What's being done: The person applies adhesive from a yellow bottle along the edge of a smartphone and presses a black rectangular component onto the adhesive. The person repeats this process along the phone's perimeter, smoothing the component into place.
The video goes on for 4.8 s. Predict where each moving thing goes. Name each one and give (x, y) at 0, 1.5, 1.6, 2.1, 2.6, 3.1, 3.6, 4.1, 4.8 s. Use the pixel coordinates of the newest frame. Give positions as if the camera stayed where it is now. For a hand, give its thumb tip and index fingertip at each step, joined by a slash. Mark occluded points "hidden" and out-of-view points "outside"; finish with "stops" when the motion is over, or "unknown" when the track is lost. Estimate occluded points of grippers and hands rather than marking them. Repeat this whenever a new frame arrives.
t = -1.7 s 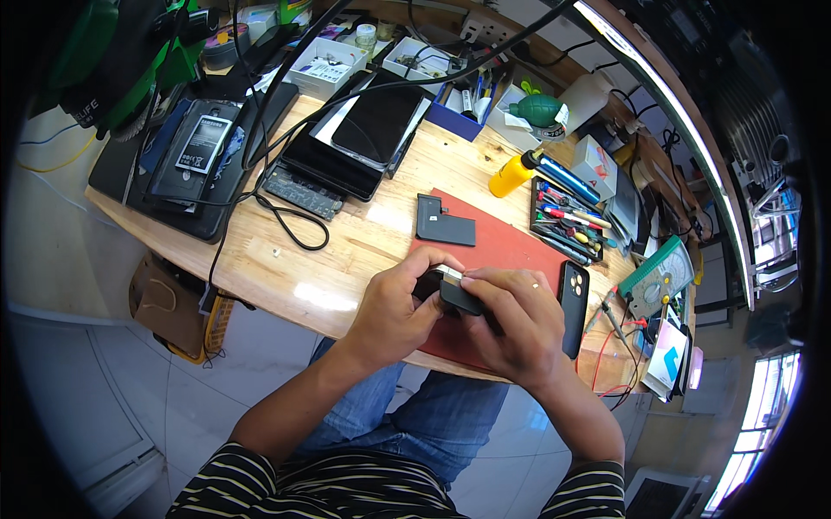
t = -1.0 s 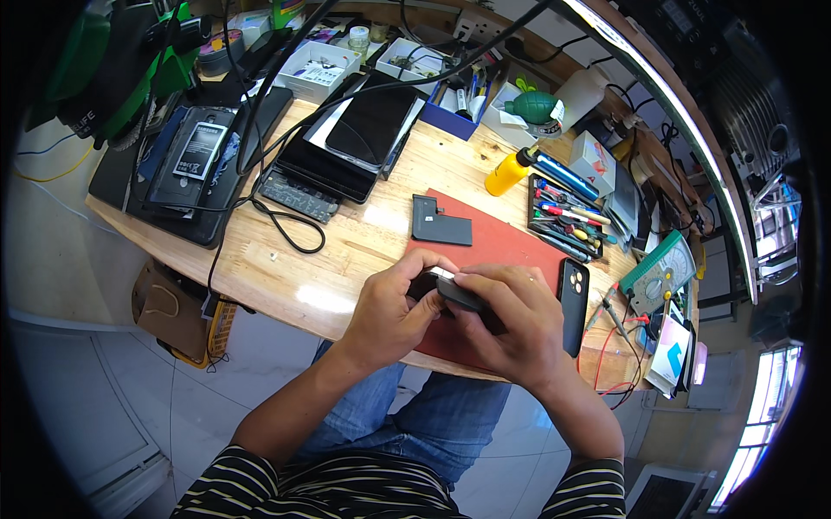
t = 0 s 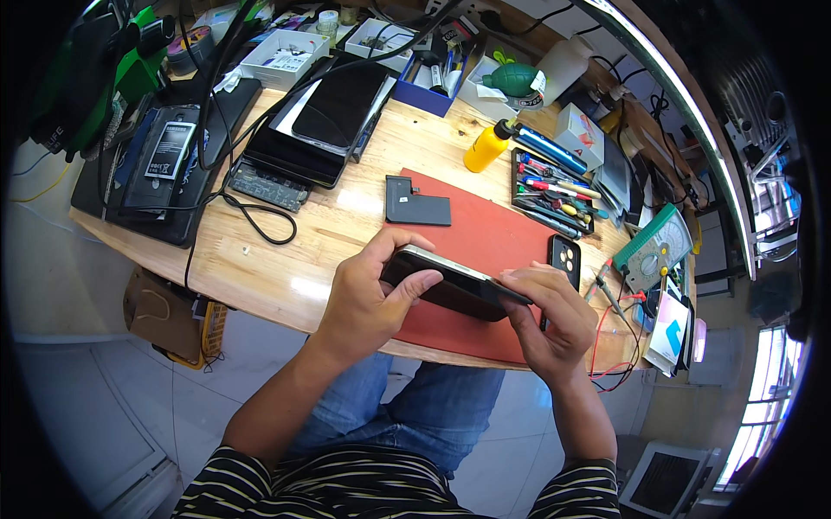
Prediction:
black smartphone with silver frame: (448, 282) (443, 285) (442, 285) (444, 283) (448, 283) (438, 292) (430, 294) (443, 296) (448, 284)
flat black pry tool with metal blade: (506, 295) (504, 306) (503, 306) (497, 309) (499, 319) (477, 317) (562, 327) (529, 326) (493, 318)
left hand: (437, 274)/(425, 249) (438, 281)/(422, 256) (438, 281)/(421, 256) (437, 279)/(421, 254) (433, 280)/(419, 252) (403, 294)/(401, 269) (482, 317)/(484, 300) (439, 314)/(463, 279) (447, 311)/(465, 269)
right hand: (500, 301)/(505, 279) (505, 320)/(501, 285) (505, 311)/(499, 287) (502, 321)/(499, 288) (499, 319)/(494, 297) (477, 329)/(471, 301) (539, 327)/(553, 310) (514, 336)/(528, 307) (497, 326)/(500, 299)

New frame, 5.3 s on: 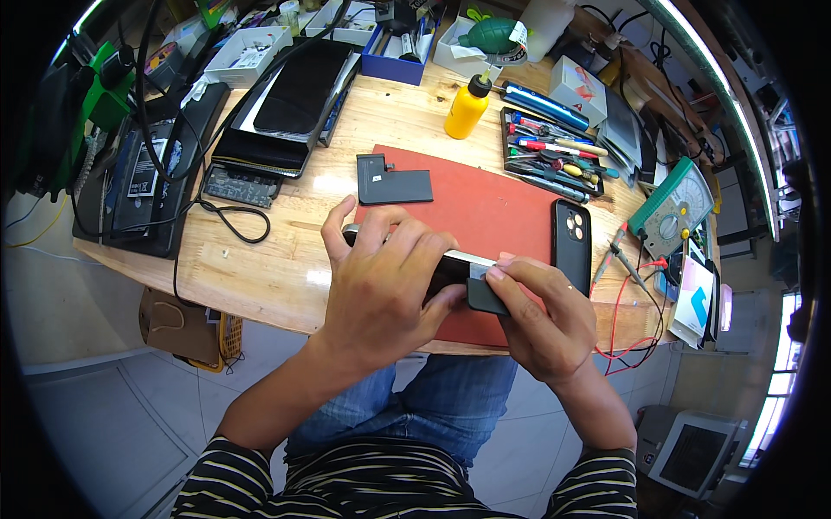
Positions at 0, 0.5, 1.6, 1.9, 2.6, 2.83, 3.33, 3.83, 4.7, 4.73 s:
black smartphone with silver frame: (432, 262) (434, 268) (429, 274) stops
flat black pry tool with metal blade: (487, 292) (478, 300) (481, 307) (481, 308) stops
left hand: (450, 289)/(449, 249) (448, 290)/(451, 256) (468, 287)/(448, 262) (471, 289)/(449, 264) (473, 293)/(448, 266) (474, 294)/(447, 265) (475, 296)/(449, 267) (475, 297)/(449, 267) (461, 288)/(452, 268) (461, 288)/(452, 268)
right hand: (496, 296)/(494, 269) (493, 308)/(486, 273) (489, 314)/(490, 280) (487, 312)/(490, 283) (488, 316)/(490, 284) (487, 317)/(489, 285) (488, 316)/(490, 288) (490, 318)/(489, 288) (527, 201)/(542, 149) (533, 162)/(543, 130)

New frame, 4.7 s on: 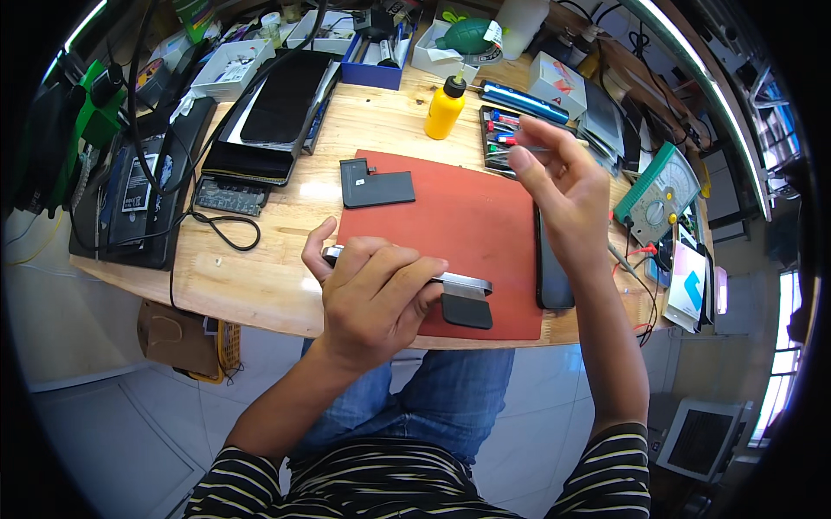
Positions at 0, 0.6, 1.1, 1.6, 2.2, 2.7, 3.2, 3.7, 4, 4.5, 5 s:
flat black pry tool with metal blade: (466, 308) (463, 299) (460, 298) (455, 293) (461, 297) (461, 295) (460, 284) (471, 282) (468, 287) (473, 294) (474, 297)
yellow needle-tip squeeze bottle: (445, 109) (445, 109) (530, 162) (585, 308) (563, 297) (574, 293) (462, 113) (441, 109) stops
left hand: (446, 283)/(436, 265) (443, 276)/(432, 257) (442, 274)/(429, 257) (442, 271)/(427, 252) (444, 275)/(433, 250) (447, 279)/(435, 248) (432, 269)/(434, 233) (438, 268)/(439, 240) (435, 271)/(438, 244) (446, 280)/(437, 256) unknown
right hand: (509, 156)/(520, 125) (433, 123)/(454, 95) (528, 171)/(519, 136) (577, 328)/(556, 278) (554, 317)/(532, 276) (568, 309)/(550, 275) (447, 123)/(472, 95) (493, 213)/(517, 163) (478, 311)/(482, 267) (487, 307)/(481, 274) (488, 305)/(482, 278)

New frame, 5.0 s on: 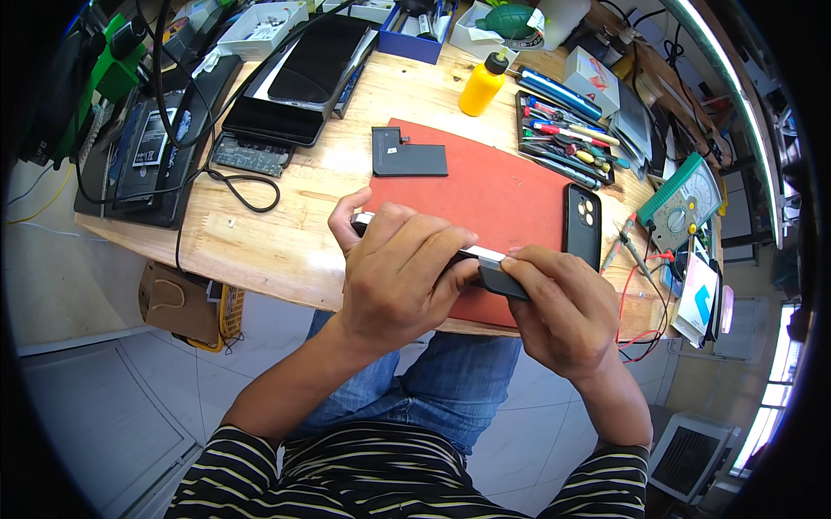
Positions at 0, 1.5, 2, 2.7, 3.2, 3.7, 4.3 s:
flat black pry tool with metal blade: (501, 280) (498, 282) (473, 270) (480, 274) (481, 276) (482, 275) hidden
right hand: (513, 291)/(513, 261) (515, 298)/(512, 257) (498, 279)/(491, 247) (495, 293)/(491, 253) stops

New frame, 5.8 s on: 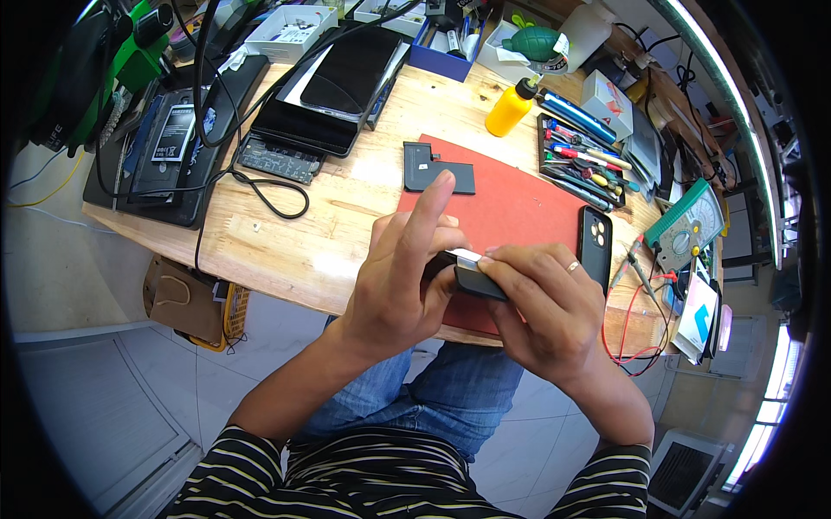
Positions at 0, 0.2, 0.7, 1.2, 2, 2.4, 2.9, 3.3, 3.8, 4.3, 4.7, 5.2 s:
black smartphone with silver frame: (449, 262) (449, 263) (448, 265) (454, 275) (472, 274) stops
yellow needle-tip squeeze bottle: (510, 109) (510, 109) (510, 109) (510, 109) (506, 110) (525, 119) (612, 308) (598, 325) (592, 320) (596, 321) (611, 323) (623, 324)
left hand: (465, 265)/(442, 180) (466, 267)/(440, 180) (476, 277)/(445, 189) (461, 267)/(467, 257) (466, 265)/(459, 254) (456, 259)/(466, 252) stops
right hand: (496, 299)/(492, 261) (495, 301)/(491, 263) (493, 300)/(490, 267) (497, 299)/(487, 265) (500, 124)/(522, 95) (516, 125)/(526, 109) (593, 327)/(605, 280) (574, 344)/(578, 302) (568, 337)/(573, 297) (569, 337)/(580, 298) (588, 337)/(595, 305) (600, 339)/(602, 304)

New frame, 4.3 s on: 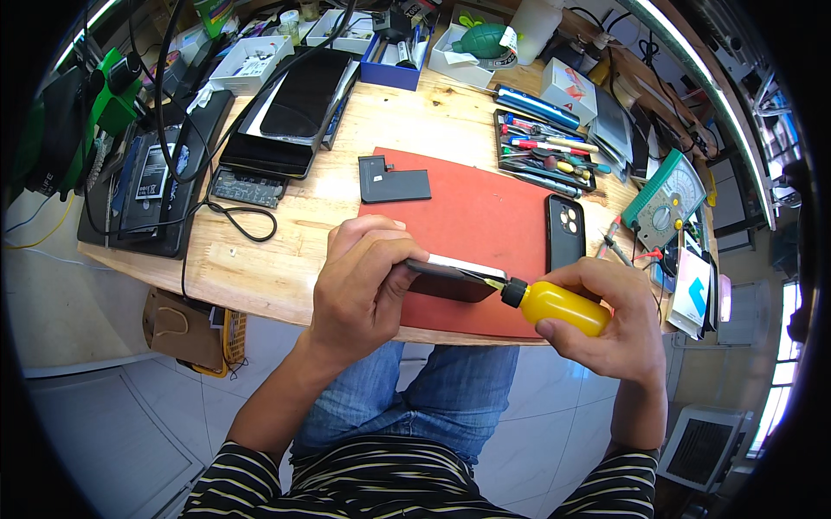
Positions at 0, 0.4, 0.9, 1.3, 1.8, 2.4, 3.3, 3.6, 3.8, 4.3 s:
flat black pry tool with metal blade: (434, 270) (435, 268) (435, 267) (436, 260) (439, 257) (429, 272) (434, 259) (479, 263) (485, 268) (482, 301)
yellow needle-tip squeeze bottle: (560, 309) (577, 310) (591, 309) (544, 303) (545, 303) (467, 117) (453, 108) stops
left hand: (422, 262)/(419, 254) (423, 259)/(417, 251) (421, 258)/(419, 250) (425, 255)/(422, 246) (422, 251)/(425, 240) (409, 270)/(428, 237) (424, 291)/(427, 181) (427, 291)/(431, 188) (428, 292)/(433, 195) (448, 286)/(435, 258)
right hand: (538, 328)/(548, 288) (561, 327)/(566, 293) (574, 327)/(574, 292) (529, 321)/(534, 288) (535, 324)/(542, 288) (456, 136)/(471, 104) (453, 279)/(441, 242) (493, 278)/(480, 254) (500, 283)/(489, 258) (490, 320)/(492, 286)

